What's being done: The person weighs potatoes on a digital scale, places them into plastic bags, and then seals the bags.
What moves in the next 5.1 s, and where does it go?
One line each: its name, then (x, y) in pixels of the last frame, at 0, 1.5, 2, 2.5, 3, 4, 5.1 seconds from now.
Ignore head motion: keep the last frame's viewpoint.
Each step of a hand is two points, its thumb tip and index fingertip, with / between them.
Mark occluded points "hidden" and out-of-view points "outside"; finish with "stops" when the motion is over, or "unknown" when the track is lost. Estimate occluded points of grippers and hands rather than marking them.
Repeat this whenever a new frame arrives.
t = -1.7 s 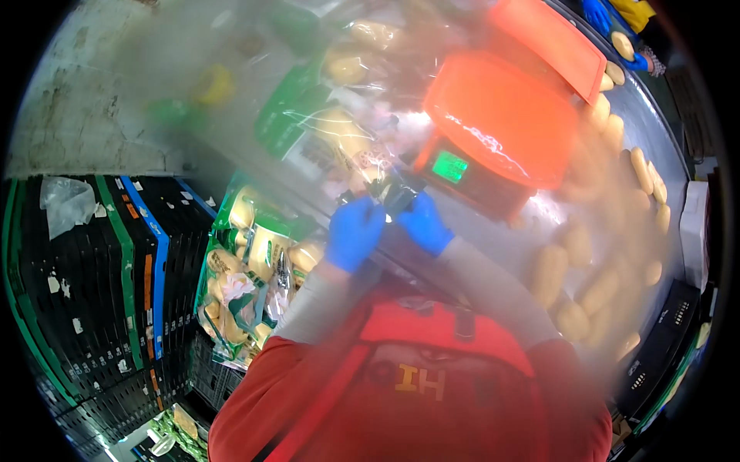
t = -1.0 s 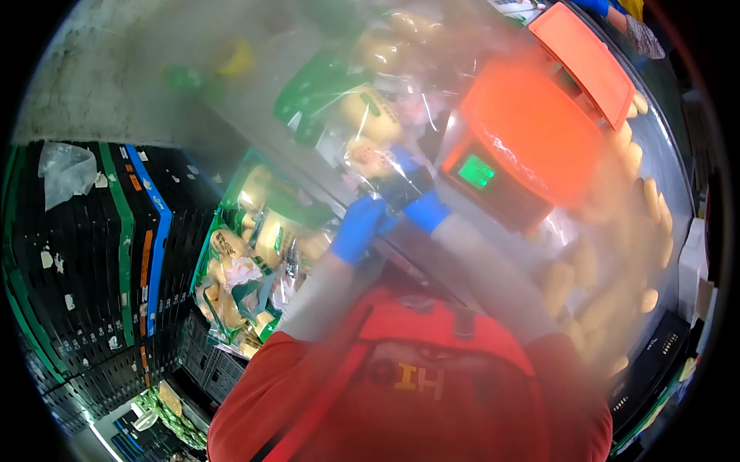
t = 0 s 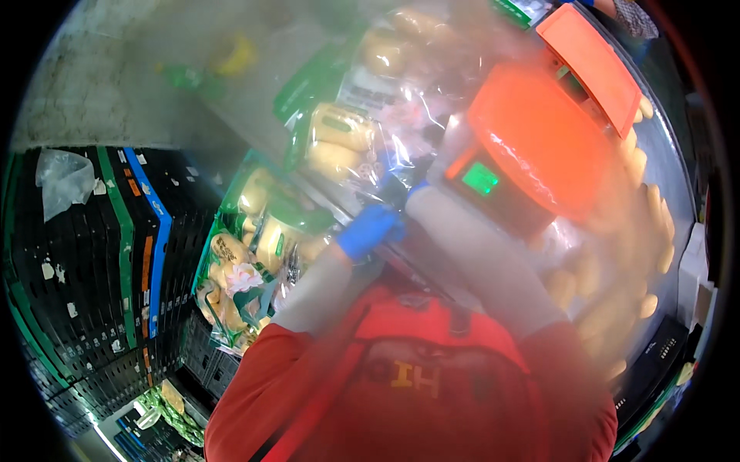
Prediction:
green and clear printed plastic bag: (350, 148) (400, 37) (415, 44) stops
thick oval yellow potato: hidden hidden hidden hidden (631, 287) (535, 267) (577, 330)
left hand: (396, 214)/(401, 226) (383, 23)/(385, 20) (445, 163)/(450, 157) (444, 201)/(449, 193) (472, 223)/(479, 216) (542, 299)/(550, 253) (538, 246)/(547, 243)
right hand: (375, 177)/(373, 166) (571, 347)/(578, 344) (609, 320)/(621, 325) (632, 274)/(636, 293) (633, 288)/(643, 294) (582, 288)/(605, 276) (567, 359)/(618, 345)

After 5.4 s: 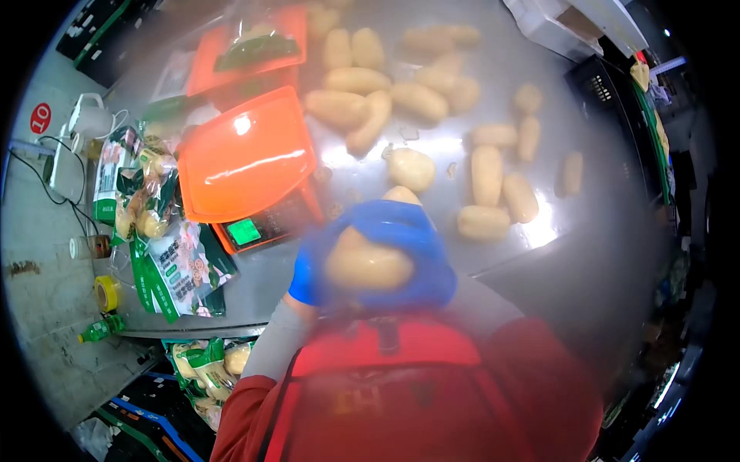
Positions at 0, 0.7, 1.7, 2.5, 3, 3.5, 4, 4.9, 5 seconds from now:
thick oval yellow potato: (370, 261) (352, 246) (343, 233) (219, 161) stops
oblong yellow potato: hidden hidden (510, 119) (269, 134) (251, 143) stops
long yellow potato with spotted end: hidden hidden (449, 67) (449, 67) (449, 67) (449, 67) (449, 67) (442, 74) (432, 99)
left hand: (344, 238)/(355, 225) (346, 269)/(358, 234) (361, 274)/(327, 204) (226, 155)/(211, 150) (197, 171)/(181, 166) (227, 268)/(202, 261) (219, 289)/(198, 280) stops
right hand: (366, 298)/(373, 231) (385, 177)/(377, 156) (515, 144)/(503, 115) (273, 151)/(295, 107) (299, 148)/(302, 116) (450, 173)/(454, 154) (460, 94)/(475, 79) (469, 61)/(444, 68) (470, 80)/(433, 87)

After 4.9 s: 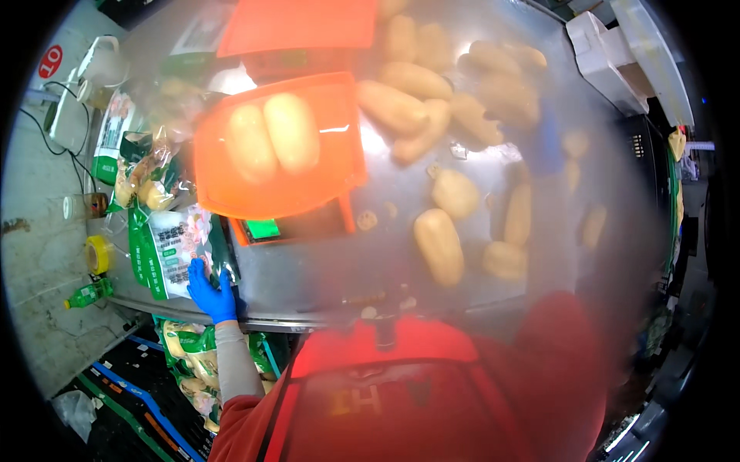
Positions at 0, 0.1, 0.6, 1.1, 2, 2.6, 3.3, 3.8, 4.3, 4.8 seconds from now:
thick oval yellow potato: (251, 143) (251, 143) (251, 143) (251, 143) (251, 143) (251, 143) (251, 143) (251, 143) (251, 143) (294, 116)
oblong yellow potato: (291, 133) (291, 133) (291, 133) (291, 133) (291, 133) (286, 133) (368, 235) (388, 264) (382, 278) (382, 278)
long yellow potato with spotted end: (509, 99) (497, 127) (398, 268) (390, 253) (321, 308) (234, 262) (215, 172) (206, 191) stops
left hand: (223, 272)/(199, 260) (221, 270)/(198, 258) (360, 285)/(342, 232) (351, 268)/(342, 229) (294, 275)/(320, 233) (218, 233)/(240, 196) (212, 148)/(212, 138) (238, 252)/(212, 242) (220, 276)/(215, 270) (215, 280)/(217, 276)
right hand: (542, 98)/(512, 94) (541, 122)/(500, 114) (442, 259)/(401, 242) (395, 261)/(432, 193) (328, 323)/(315, 253) (288, 186)/(293, 132) (386, 260)/(378, 207) (407, 282)/(388, 264) (311, 208)/(301, 165) (312, 121)/(308, 98)

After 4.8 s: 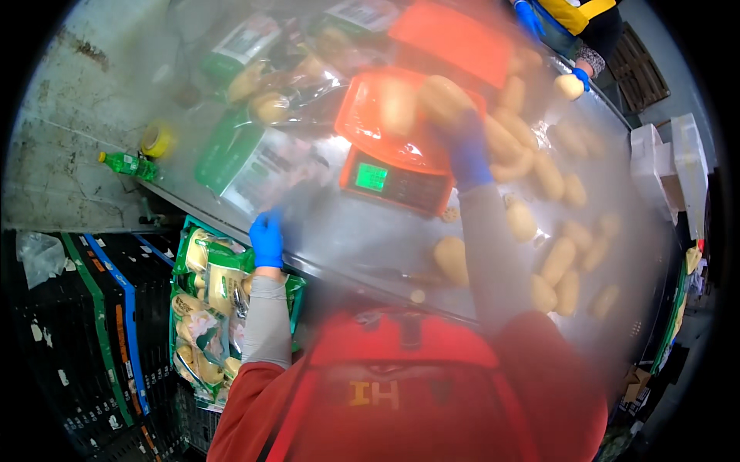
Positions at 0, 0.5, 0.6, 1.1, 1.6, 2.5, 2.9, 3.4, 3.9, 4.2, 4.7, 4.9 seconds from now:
green and clear printed plastic bag: (264, 170) (252, 171) (249, 171) (244, 178) (281, 204) (296, 192) (304, 196) (310, 194) (312, 193) (310, 193) (277, 182) (267, 181)
thick oval yellow potato: (446, 105) (318, 196) (311, 204) (314, 201) (295, 196) (295, 170) (303, 170) (303, 170) (303, 170) (303, 170) (284, 161) (275, 162)
long yellow potato with spotted end: (397, 107) (397, 107) (397, 107) (397, 107) (397, 107) (397, 107) (397, 107) (398, 110) (437, 153) (408, 250) (299, 200) (284, 196)
left hand: (278, 213)/(279, 211) (294, 209)/(290, 203) (287, 207)/(284, 201) (325, 213)/(324, 209) (367, 247)/(367, 243) (294, 216)/(295, 210) (294, 214)/(297, 208) (293, 209)/(294, 202) (294, 208)/(295, 203) (286, 207)/(291, 204) (318, 229)/(316, 236) (311, 234)/(317, 236)
right hand: (458, 115)/(451, 100) (366, 196)/(343, 184) (340, 212)/(333, 193) (334, 212)/(334, 198) (336, 195)/(319, 186) (314, 200)/(304, 190) (386, 231)/(382, 229) (391, 95)/(407, 64) (450, 182)/(451, 138) (423, 260)/(423, 237) (330, 237)/(324, 221) (314, 229)/(310, 222)

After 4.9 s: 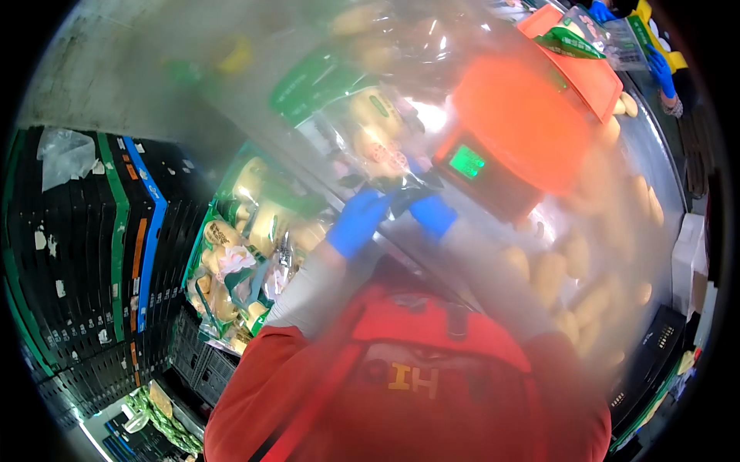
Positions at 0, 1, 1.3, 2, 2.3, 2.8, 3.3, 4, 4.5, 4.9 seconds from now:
green and clear printed plastic bag: (368, 129) (338, 130) (295, 149) (265, 238) (258, 245) (301, 250) stops
thick oval yellow potato: (375, 112) (356, 117) (309, 128) hidden hidden hidden hidden hidden hidden hidden
oblong yellow potato: (516, 267) (516, 267) (516, 267) (516, 267) (516, 267) (516, 267) (523, 270) (517, 239) (524, 135) (508, 123)
long yellow potato with spotted end: (379, 151) (340, 140) (284, 142) hidden hidden hidden hidden hidden hidden hidden
round pale yellow potato: (577, 254) (577, 254) (577, 254) (577, 254) (577, 254) (577, 254) (577, 254) (562, 249) (563, 258) (577, 263)
left hand: (390, 199)/(395, 203) (361, 158)/(372, 156) (296, 170)/(303, 165) (244, 211)/(215, 193) (250, 213)/(229, 194) (406, 190)/(412, 163) (495, 271)/(508, 234) (512, 268)/(521, 219) (534, 131)/(525, 116) (508, 109)/(507, 86)
right hand: (391, 193)/(388, 184) (398, 211)/(393, 200) (424, 218)/(412, 203) (455, 222)/(446, 208) (554, 212)/(549, 199) (525, 279)/(541, 263) (527, 278)/(529, 253) (573, 257)/(578, 257) (564, 268)/(572, 263) (574, 277)/(589, 270)

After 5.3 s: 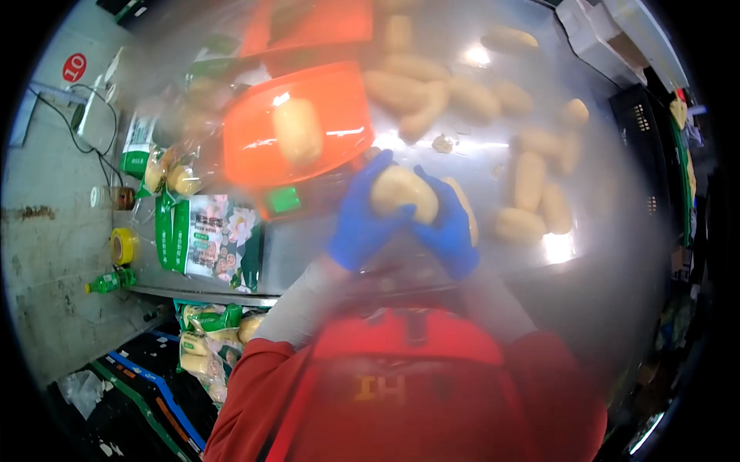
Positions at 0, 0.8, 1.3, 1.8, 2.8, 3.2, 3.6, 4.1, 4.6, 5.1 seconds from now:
round pale yellow potato: (404, 195) (385, 216) (393, 225) (400, 232) (395, 230) stops
plump oval yellow potato: (513, 99) (513, 99) (514, 92) (538, 107) (353, 187) (328, 106) (339, 108) (339, 108) (348, 105) (328, 109)
left hand: (408, 203)/(387, 156) (373, 205)/(382, 195) (381, 209)/(395, 206) (392, 230)/(383, 210) (320, 208)/(356, 196) (333, 233)/(354, 225) (313, 255)/(327, 246) (284, 260)/(260, 244) (263, 272)/(247, 262) (331, 254)/(318, 231)
right hand: (405, 225)/(425, 173) (511, 109)/(528, 83) (510, 105)/(527, 87) (543, 127)/(534, 110) (354, 222)/(372, 161) (331, 110)/(358, 81) (468, 118)/(451, 106) (438, 154)/(440, 137) (372, 118)/(392, 77) (334, 115)/(348, 74)

